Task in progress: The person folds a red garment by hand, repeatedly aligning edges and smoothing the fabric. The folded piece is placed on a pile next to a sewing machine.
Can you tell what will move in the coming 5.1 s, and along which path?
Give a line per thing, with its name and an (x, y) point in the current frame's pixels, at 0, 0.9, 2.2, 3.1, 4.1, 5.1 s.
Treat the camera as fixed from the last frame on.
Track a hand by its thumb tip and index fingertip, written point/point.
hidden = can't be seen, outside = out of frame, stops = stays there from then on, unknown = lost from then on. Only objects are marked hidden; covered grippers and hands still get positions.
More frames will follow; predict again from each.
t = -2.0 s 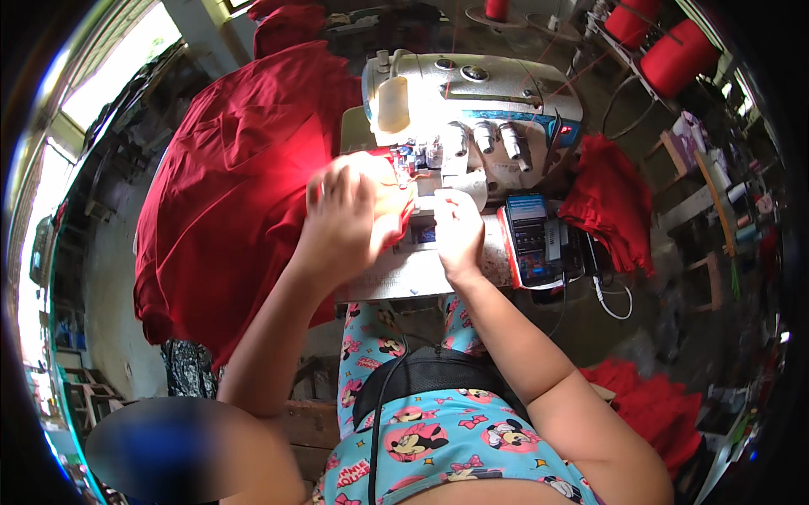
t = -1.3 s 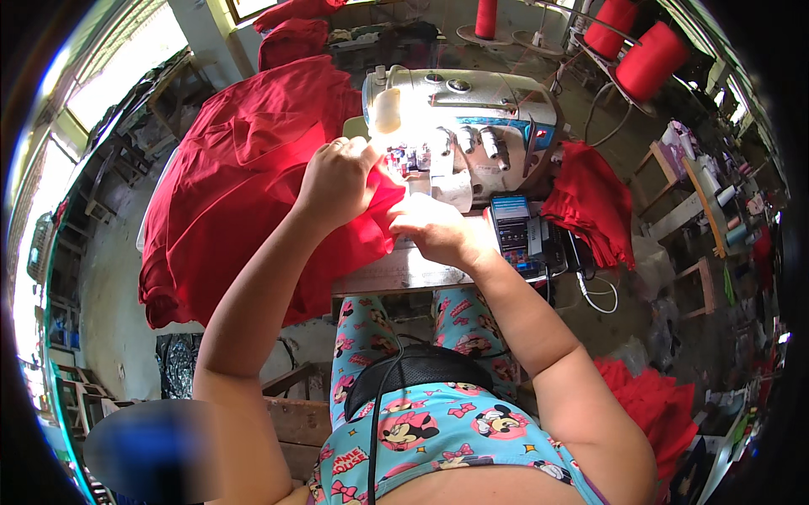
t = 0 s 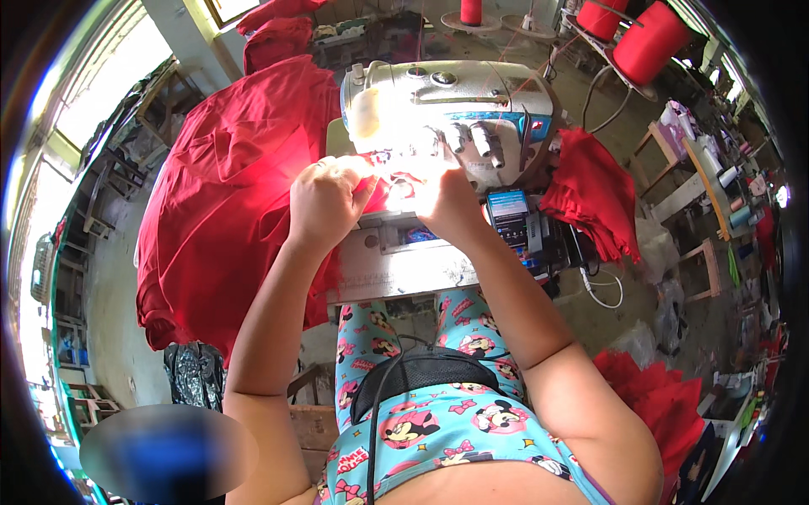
red shirt: (247, 215) (269, 224) (235, 215) (227, 237) (245, 182) (292, 239)
left hand: (373, 179)/(361, 174) (350, 232)/(344, 217) (331, 170)/(333, 165) (313, 179)/(316, 174) (343, 271)/(320, 260) (376, 256)/(363, 229)
right hand: (414, 187)/(401, 172) (412, 245)/(397, 227) (394, 212)/(388, 176) (352, 217)/(360, 203) (373, 229)/(363, 219) (421, 221)/(408, 213)

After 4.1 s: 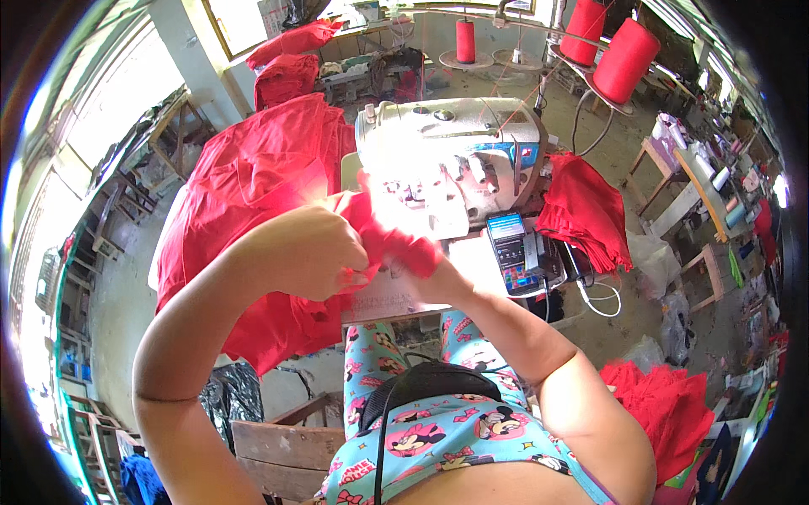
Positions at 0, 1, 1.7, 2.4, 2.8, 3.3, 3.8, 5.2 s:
red shirt: (272, 208) (311, 263) (308, 271) (303, 293) (292, 276) (268, 246) (246, 226) (285, 248)
left hand: (358, 290)/(337, 280) (388, 276)/(376, 253) (371, 262)/(364, 241) (376, 258)/(373, 244) (367, 215)/(348, 215) (364, 306)/(347, 300) (401, 238)/(364, 239) (366, 210)/(324, 217)
right hand: (385, 253)/(375, 245) (427, 248)/(415, 241) (416, 265)/(421, 254) (419, 258)/(428, 243) (397, 260)/(400, 255) (314, 309)/(306, 301) (297, 286)/(292, 263) (383, 257)/(382, 240)

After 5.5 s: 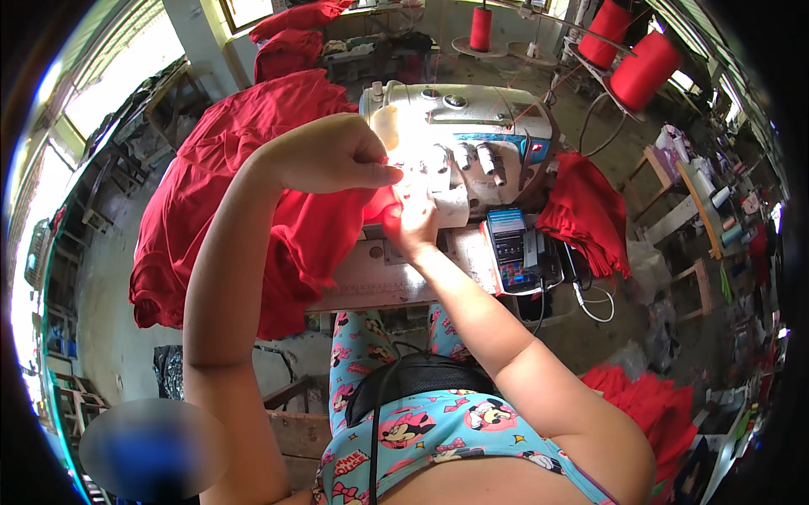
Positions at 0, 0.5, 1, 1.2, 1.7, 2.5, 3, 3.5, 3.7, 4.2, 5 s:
red shirt: (291, 225) (291, 222) (275, 231) (270, 224) (276, 218) (260, 232) (228, 248) (224, 213) (251, 236) (233, 220) (234, 241)
left hand: (395, 179)/(340, 179) (388, 178)/(338, 175) (391, 302)/(385, 296) (391, 252)/(388, 248) (390, 219)/(386, 212) (348, 229)/(335, 225) (296, 211)/(296, 204) (305, 258)/(295, 256) (352, 309)/(351, 302) (314, 274)/(316, 264) (357, 283)/(350, 280)
right hand: (397, 197)/(403, 182) (400, 216)/(393, 201) (401, 289)/(394, 271) (399, 250)/(393, 228) (386, 258)/(386, 245) (396, 274)/(388, 260) (411, 264)/(404, 254) (400, 294)/(404, 289) (308, 298)/(310, 291) (360, 255)/(362, 241) (360, 265)/(361, 249)

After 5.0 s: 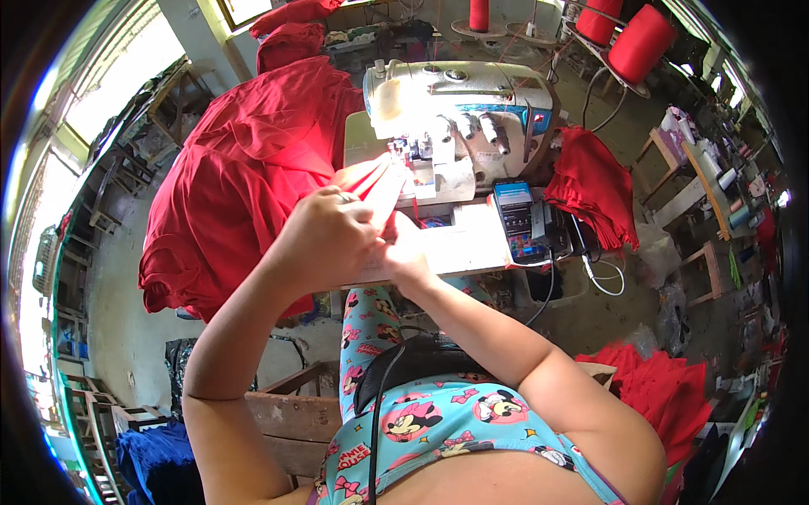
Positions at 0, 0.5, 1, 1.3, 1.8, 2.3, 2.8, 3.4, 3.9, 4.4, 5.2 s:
red shirt: (247, 212) (251, 194) (282, 199) (296, 191) (273, 176) (268, 195) (274, 194) (264, 200) (275, 212) (272, 205) (274, 203)
left hand: (369, 249)/(363, 246) (380, 218)/(373, 216) (406, 247)/(403, 246) (404, 194)/(399, 192) (397, 161)/(389, 149) (368, 197)/(389, 181) (378, 198)/(403, 182) (353, 159)/(366, 151) (442, 211)/(424, 208) (372, 196)/(383, 196) (346, 180)/(341, 184)
right hand: (372, 237)/(373, 221) (409, 199)/(401, 184) (416, 237)/(407, 223) (421, 208)/(426, 198) (413, 174)/(400, 162) (419, 203)/(405, 188) (415, 212)/(406, 197) (383, 216)/(371, 207) (331, 314)/(319, 301) (413, 220)/(409, 220) (425, 227)/(416, 224)

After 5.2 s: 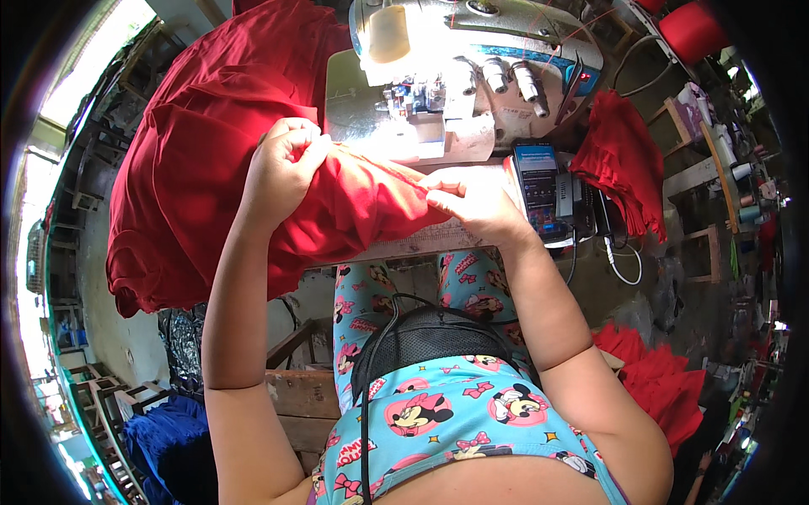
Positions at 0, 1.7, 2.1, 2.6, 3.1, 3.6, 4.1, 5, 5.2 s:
red shirt: (234, 183) (227, 200) (230, 188) (241, 192) (229, 188) (230, 198) (240, 209) (210, 218) (203, 209)
left hand: (324, 143)/(319, 147) (310, 232)/(303, 227) (325, 240)/(311, 231) (350, 247)/(355, 239) (268, 225)/(261, 218) (241, 263)/(231, 255) (291, 320)/(292, 314) (289, 266)/(270, 261) (279, 255)/(264, 254)
right hand: (427, 199)/(415, 192) (412, 261)/(409, 250) (398, 227)/(400, 215) (411, 230)/(410, 234) (440, 200)/(427, 188) (418, 220)/(425, 190) (449, 191)/(451, 170) (307, 265)/(308, 236) (299, 255)/(298, 228)

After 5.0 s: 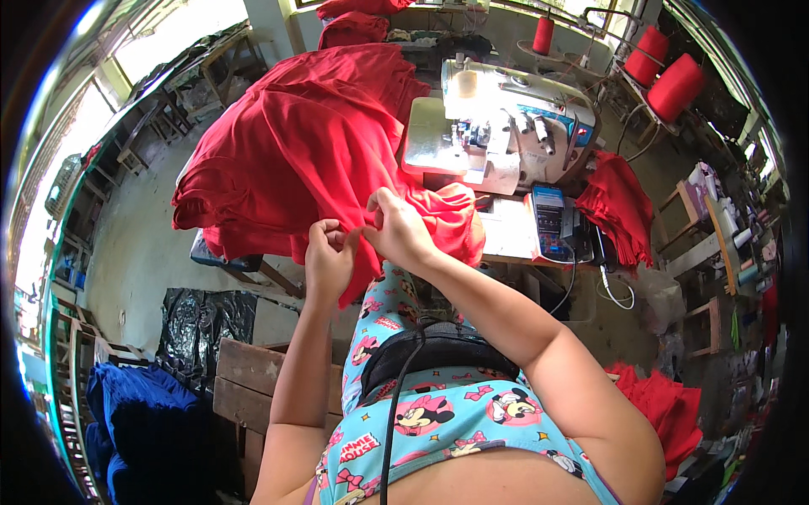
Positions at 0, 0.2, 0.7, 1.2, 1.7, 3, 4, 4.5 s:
red shirt: (303, 170) (295, 165) (305, 171) (315, 162) (303, 158) (385, 144) stops
small red fabric piece: (619, 205) (619, 205) (619, 205) (619, 205) (619, 205) (619, 205) (612, 195) (452, 269)
left hand: (347, 233)/(331, 227) (339, 226)/(327, 222) (325, 254)/(320, 264) (340, 212)/(342, 227) (291, 227)/(300, 199) (372, 227)/(369, 187) (394, 236)/(396, 222) (424, 248)/(422, 237)
right hand: (364, 234)/(373, 211) (358, 227)/(364, 206) (356, 256)/(345, 243) (364, 214)/(370, 218) (388, 183)/(361, 165) (567, 172)/(566, 172) (632, 172)/(635, 169) (481, 211)/(489, 198)

